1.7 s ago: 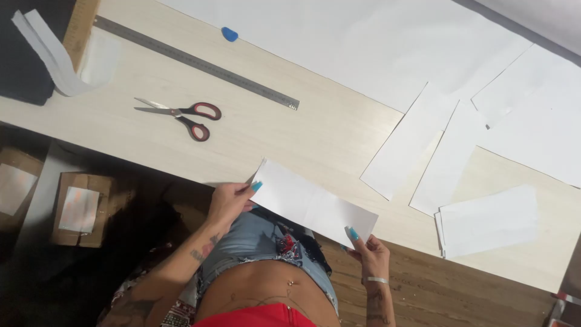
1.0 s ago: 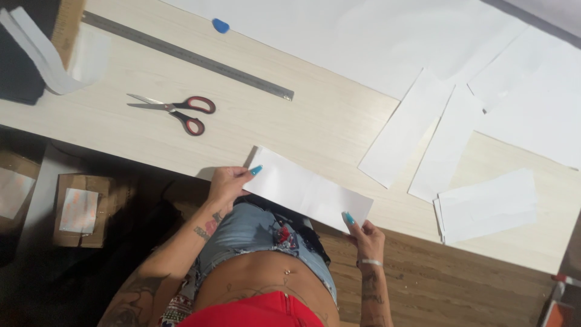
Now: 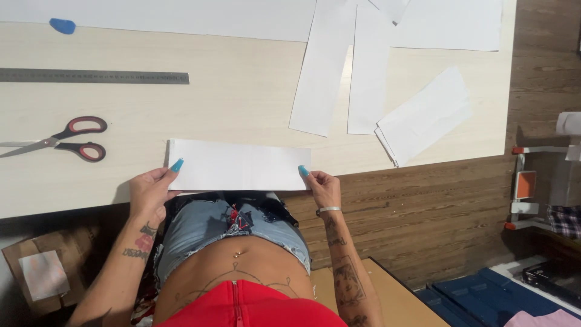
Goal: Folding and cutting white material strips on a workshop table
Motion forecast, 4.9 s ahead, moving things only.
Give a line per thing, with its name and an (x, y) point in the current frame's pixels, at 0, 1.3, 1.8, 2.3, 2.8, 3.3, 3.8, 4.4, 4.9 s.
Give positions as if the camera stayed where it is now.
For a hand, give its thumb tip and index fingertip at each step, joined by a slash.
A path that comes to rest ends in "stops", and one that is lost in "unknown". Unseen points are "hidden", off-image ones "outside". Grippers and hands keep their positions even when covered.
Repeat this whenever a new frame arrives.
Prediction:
white rectangular strip: (240, 167) (223, 157) (223, 161) stops
scissors with red and black handles: (52, 142) (52, 142) (36, 140) (40, 181) (70, 204) (137, 247) (298, 284) (303, 249) (304, 230)
left hand: (177, 168)/(172, 169) (155, 165)/(153, 163) (63, 161)/(23, 139) (68, 221)/(29, 177) (46, 216)/(41, 210) (100, 291)/(110, 273) (289, 304)/(288, 301) (304, 259)/(289, 271) (281, 164)/(280, 136)
right hand: (302, 172)/(303, 178) (289, 158)/(294, 163) (306, 165)/(312, 172) (315, 197)/(313, 209) (262, 249)/(272, 257) (184, 320)/(189, 301) (328, 309)/(327, 298) (323, 267)/(325, 250) (297, 250)/(313, 255)

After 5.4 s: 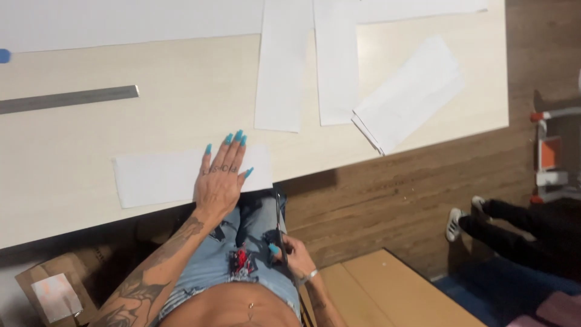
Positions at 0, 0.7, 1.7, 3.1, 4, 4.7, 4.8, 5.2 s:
scissors with red and black handles: (280, 229) (273, 219) (271, 205) (270, 205) (267, 201) (268, 196) (268, 195) (268, 185)
right hand: (269, 250)/(275, 252) (263, 236)/(268, 237) (262, 226)/(265, 229) (260, 226)/(265, 228) (255, 226)/(262, 235) (255, 219)/(264, 228) (255, 219)/(264, 228) (253, 211)/(263, 220)

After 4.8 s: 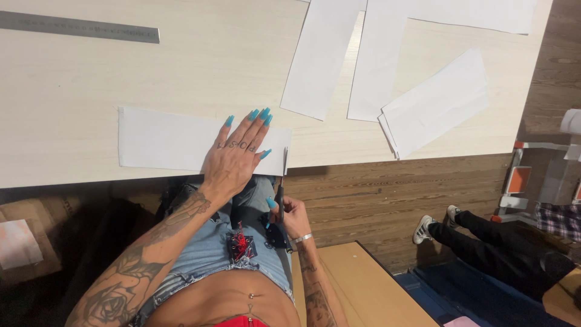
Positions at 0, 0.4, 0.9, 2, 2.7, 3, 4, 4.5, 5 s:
white rectangular strip: (203, 144) (203, 144) (203, 144) (203, 144) (203, 144) (191, 141) (215, 126) (236, 132) (236, 132)
scissors with red and black handles: (282, 180) (284, 170) (287, 162) (288, 163) (290, 159) (304, 170) (387, 187) (484, 102) (433, 42)
left hand: (266, 148)/(271, 121) (267, 148)/(271, 121) (266, 148)/(271, 121) (266, 147)/(269, 120) (266, 148)/(270, 121) (254, 150)/(260, 121) (291, 136)/(283, 95) (204, 115)/(146, 103) (202, 117)/(174, 106)
right hand: (266, 202)/(272, 213) (266, 194)/(272, 204) (266, 187)/(274, 200) (269, 187)/(278, 200) (271, 181)/(280, 196) (287, 193)/(291, 203) (384, 188)/(386, 189) (476, 114)/(476, 120) (447, 66)/(453, 63)

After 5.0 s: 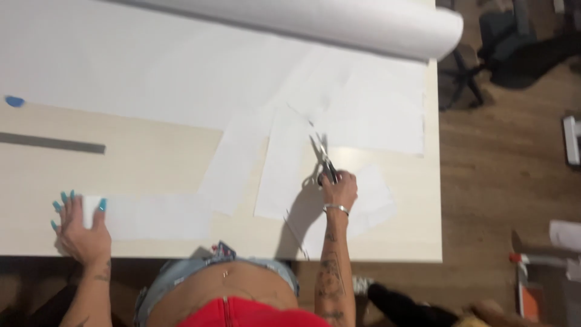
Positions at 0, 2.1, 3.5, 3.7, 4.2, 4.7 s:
white rectangular strip: hidden hidden (328, 177) (322, 185) (232, 170) (238, 173)
left hand: (103, 205)/(79, 195) (239, 147)/(250, 144) (127, 178)/(112, 146) (203, 197)/(206, 165) (188, 231)/(182, 204) (170, 227)/(168, 203)
right hand: (324, 176)/(334, 174) (386, 198)/(382, 190) (319, 199)/(311, 208) (317, 202)/(313, 203) (243, 182)/(238, 190) (249, 195)/(258, 194)

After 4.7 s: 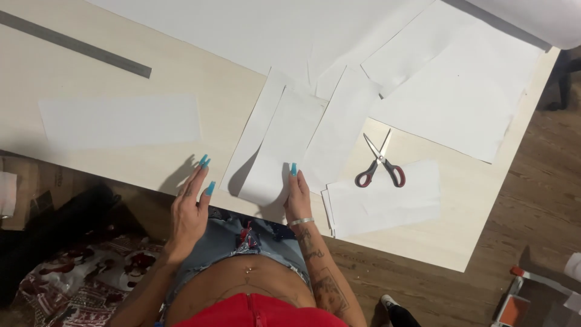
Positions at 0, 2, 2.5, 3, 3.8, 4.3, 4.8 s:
white rectangular strip: (283, 145) (268, 145) (299, 150) (321, 159) (330, 168) (331, 204) (325, 201)
long white strip: (254, 132) hidden hidden (299, 123) hidden hidden hidden
left hand: (207, 192)/(209, 168) (275, 132)/(253, 109) (289, 163)/(273, 119) (297, 167)/(294, 156) (313, 160)/(295, 180) (318, 185)/(295, 199) (231, 194)/(235, 185)

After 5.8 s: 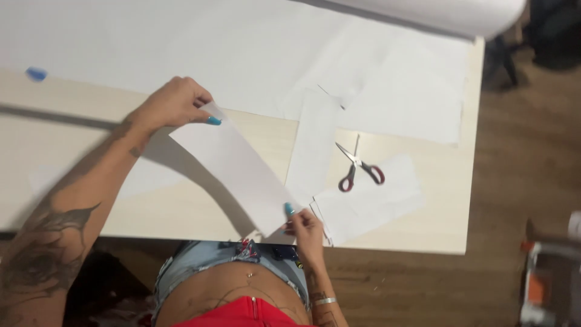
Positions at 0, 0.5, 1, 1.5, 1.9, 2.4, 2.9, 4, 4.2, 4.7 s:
white rectangular strip: (240, 171) (245, 177) (242, 181) (242, 183) (247, 184) (243, 185) (245, 184) (247, 194) stops
left hand: (210, 123)/(214, 112) (249, 130)/(245, 117) (239, 131)/(235, 123) (235, 130)/(238, 108) (252, 168)/(256, 144) (252, 169)/(255, 143) (251, 165)/(256, 139) (233, 148)/(235, 138) (228, 146)/(233, 135) (232, 141)/(237, 134)
right hand: (289, 210)/(288, 220) (246, 237)/(244, 241) (236, 239)/(234, 243) (237, 239)/(235, 243) (237, 240)/(235, 244) (234, 241)/(232, 247) (235, 242)/(232, 247) (258, 253)/(260, 255) (263, 253)/(265, 253) (261, 250)/(266, 249)

